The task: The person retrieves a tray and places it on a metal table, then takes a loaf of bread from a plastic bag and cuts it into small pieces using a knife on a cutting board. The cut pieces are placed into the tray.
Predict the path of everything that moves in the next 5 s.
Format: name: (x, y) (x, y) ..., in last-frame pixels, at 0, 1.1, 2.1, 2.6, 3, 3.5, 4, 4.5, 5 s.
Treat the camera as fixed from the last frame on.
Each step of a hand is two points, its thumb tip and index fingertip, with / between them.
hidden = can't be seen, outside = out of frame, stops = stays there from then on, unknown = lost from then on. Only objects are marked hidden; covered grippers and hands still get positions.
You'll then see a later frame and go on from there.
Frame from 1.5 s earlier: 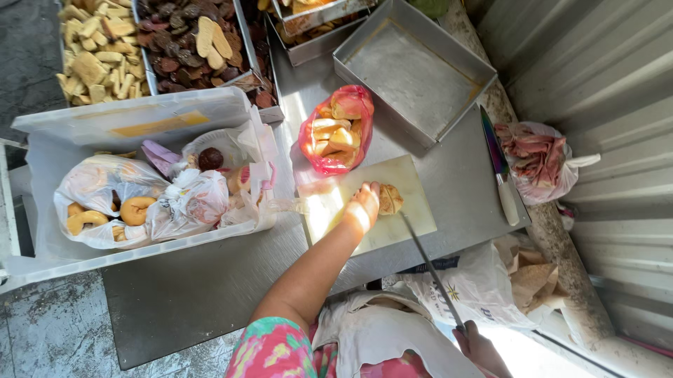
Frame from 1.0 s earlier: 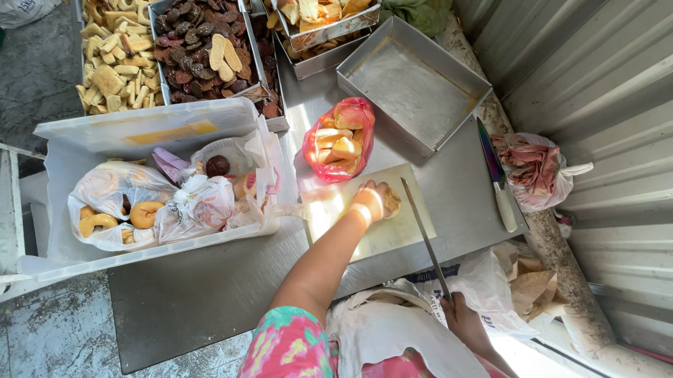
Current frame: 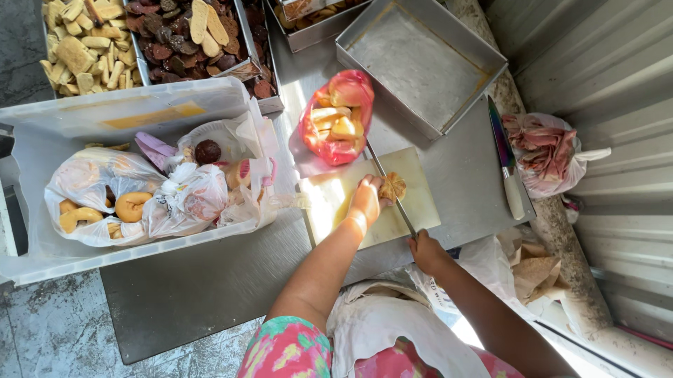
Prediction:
long serrated knife: (393, 194) (447, 240) (415, 229) (412, 231) (407, 221) (405, 216) (448, 248) (414, 231) (397, 204)
short bread piece: (390, 188) (406, 86) stops
short bread piece: hidden hidden (381, 192) (386, 191) (387, 190) (393, 188) (394, 188) (382, 189) (384, 188)
left hand: (390, 204)/(384, 183) (391, 95)/(378, 67) (386, 212)/(373, 183) (389, 208)/(378, 180) (388, 206)/(381, 184) (390, 205)/(383, 185) (394, 189)/(417, 179) (386, 205)/(380, 175) (385, 202)/(377, 174)
right hand: (409, 240)/(418, 244) (450, 294)/(461, 291) (444, 282)/(445, 284) (441, 283)/(447, 285) (431, 270)/(438, 271) (424, 263)/(432, 268) (462, 310)/(466, 317) (437, 282)/(441, 287) (420, 250)/(428, 259)

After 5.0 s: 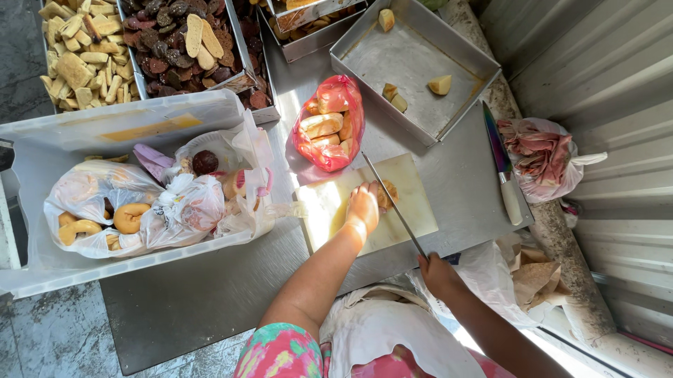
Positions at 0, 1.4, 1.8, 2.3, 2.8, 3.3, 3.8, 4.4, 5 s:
long serrated knife: (396, 210) (447, 246) (431, 234) (419, 240) (421, 245) (393, 210) (426, 267) (418, 247) (418, 247)
short bread piece: (383, 194) (412, 74) stops
golden bread roll: hidden (313, 118) (354, 138) (378, 201) (382, 201) (382, 203) (386, 207) (384, 200) (385, 201)
left hand: (383, 209)/(375, 181) (322, 110)/(318, 109) (348, 151)/(343, 138) (386, 216)/(378, 192) (385, 214)/(380, 197) (385, 216)/(380, 196) (386, 213)/(380, 194) (379, 216)/(373, 196) (378, 217)/(375, 196)
right hand: (420, 256)/(429, 265) (454, 300)/(459, 303) (457, 292)/(454, 290) (450, 293)/(447, 299) (453, 298)/(453, 304) (424, 256)/(424, 260) (456, 305)/(457, 310) (451, 296)/(454, 298) (452, 298)/(456, 303)

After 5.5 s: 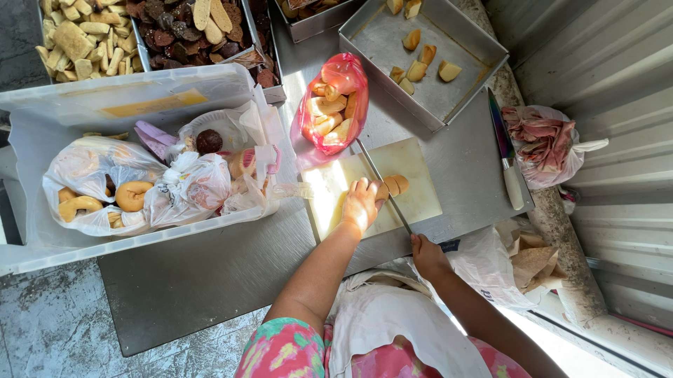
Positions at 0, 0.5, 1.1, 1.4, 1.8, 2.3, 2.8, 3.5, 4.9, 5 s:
long serrated knife: (387, 192) (425, 248) (393, 214) (383, 199) (440, 257) (450, 181) (448, 183) (426, 195) (387, 188) (402, 218)
golden bread roll: (387, 188) (388, 184) (384, 186) (383, 183) (389, 179) (410, 94) (433, 60) stops
brown bread roll: hidden hidden hidden hidden hidden hidden (312, 112) (379, 177) (380, 181) (383, 187)
left hand: (383, 201)/(381, 181) (383, 202)/(380, 181) (374, 201)/(369, 188) (374, 200)/(368, 187) (382, 194)/(405, 176) (418, 124)/(417, 86) (317, 110)/(308, 107) (377, 173)/(380, 169) (385, 194)/(375, 176) (385, 194)/(375, 176)
right hand: (414, 236)/(416, 245) (454, 296)/(454, 301) (423, 259)/(428, 265) (408, 247)/(414, 253) (459, 317)/(456, 327) (460, 239)/(447, 244) (465, 237)/(452, 245) (448, 253)/(442, 263) (418, 231)/(418, 236) (431, 256)/(431, 262)

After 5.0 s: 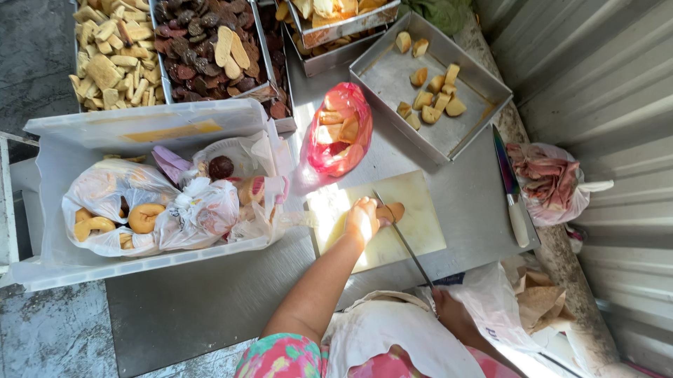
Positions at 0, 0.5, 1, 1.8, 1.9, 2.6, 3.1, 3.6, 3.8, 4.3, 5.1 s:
long serrated knife: (405, 244) (414, 256) (384, 218) (407, 255) (408, 256) (409, 264) (442, 243) (447, 230) (445, 232) (435, 224) (424, 248)
brown bread roll: (386, 214) (383, 211) (381, 210) (383, 210) (382, 210) (382, 205) (387, 200) (422, 93) stops
brown bread roll: hidden hidden hidden hidden hidden hidden hidden hidden (325, 123) (337, 136) (387, 209)
left hand: (388, 221)/(379, 203) (376, 226)/(371, 205) (377, 225)/(371, 208) (372, 223)/(365, 208) (373, 222)/(365, 208) (374, 222)/(368, 202) (393, 217)/(404, 195) (394, 92)/(389, 65) (342, 131)/(330, 117) (341, 140)/(328, 132) (390, 223)/(386, 201)
right hand: (433, 284)/(433, 289) (445, 305)/(447, 308) (413, 262)/(416, 269) (442, 303)/(445, 308) (441, 304)/(444, 310) (438, 316)/(441, 317) (461, 302)/(456, 312) (464, 289)/(456, 300) (460, 288)/(453, 298) (456, 283)/(450, 296) (459, 296)/(461, 307)

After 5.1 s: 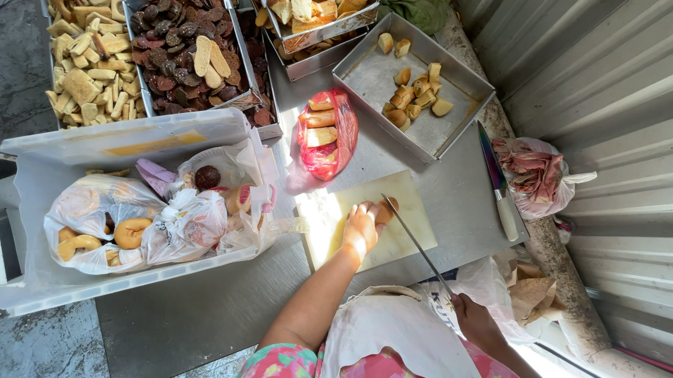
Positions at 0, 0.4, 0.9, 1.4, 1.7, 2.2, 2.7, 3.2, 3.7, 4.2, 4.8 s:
long serrated knife: (420, 249) (390, 210) (425, 251) (423, 254) (390, 217) (436, 267) (413, 251) (381, 218) (444, 250) (447, 211) (438, 213)
brown bread roll: (381, 212) (383, 212) (385, 210) (388, 211) (386, 210) (388, 210) (389, 208) (386, 206) (392, 206) (414, 99) (429, 125)
left hand: (384, 226)/(379, 204) (384, 226)/(381, 205) (385, 224)/(379, 207) (385, 223)/(381, 207) (385, 222)/(380, 208) (384, 225)/(378, 205) (379, 225)/(374, 211) (377, 223)/(371, 212) (386, 221)/(414, 201) (413, 122)/(415, 82) (303, 115)/(296, 112)
right hand: (456, 296)/(458, 307) (422, 251)/(423, 256) (461, 305)/(460, 311) (465, 301)/(465, 305) (426, 256)/(429, 263) (472, 315)/(473, 322) (452, 299)/(456, 306) (417, 260)/(419, 264) (475, 306)/(472, 318) (464, 270)/(455, 286) (457, 270)/(447, 284)

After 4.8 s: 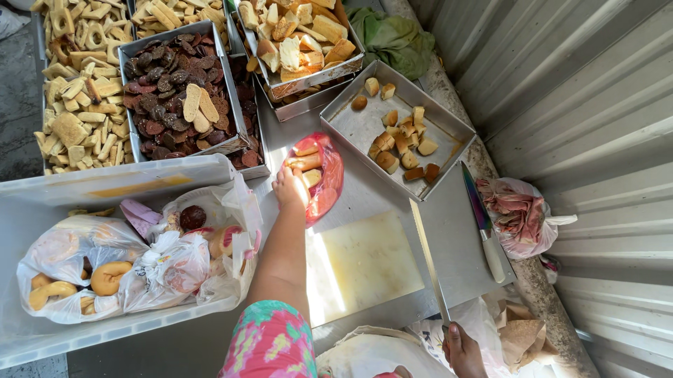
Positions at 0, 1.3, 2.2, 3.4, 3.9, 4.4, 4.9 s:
long serrated knife: (430, 262) (401, 299) (415, 314) (412, 313) (392, 297) (401, 312) (429, 272)
golden bread roll: (303, 181) (369, 262) (369, 258) (369, 260) (370, 257) (368, 255) (377, 240)
left hand: (296, 166)/(289, 164) (369, 273)/(366, 255) (371, 271)/(364, 251) (360, 271)/(357, 253) (357, 270)/(357, 261) (355, 266)/(355, 256) (371, 264)/(395, 243)
right hand: (453, 323)/(443, 337) (436, 348)/(440, 361) (453, 369)/(457, 371) (450, 371)/(453, 375) (427, 345)/(430, 352) (437, 357)/(440, 364) (456, 337)/(449, 352)

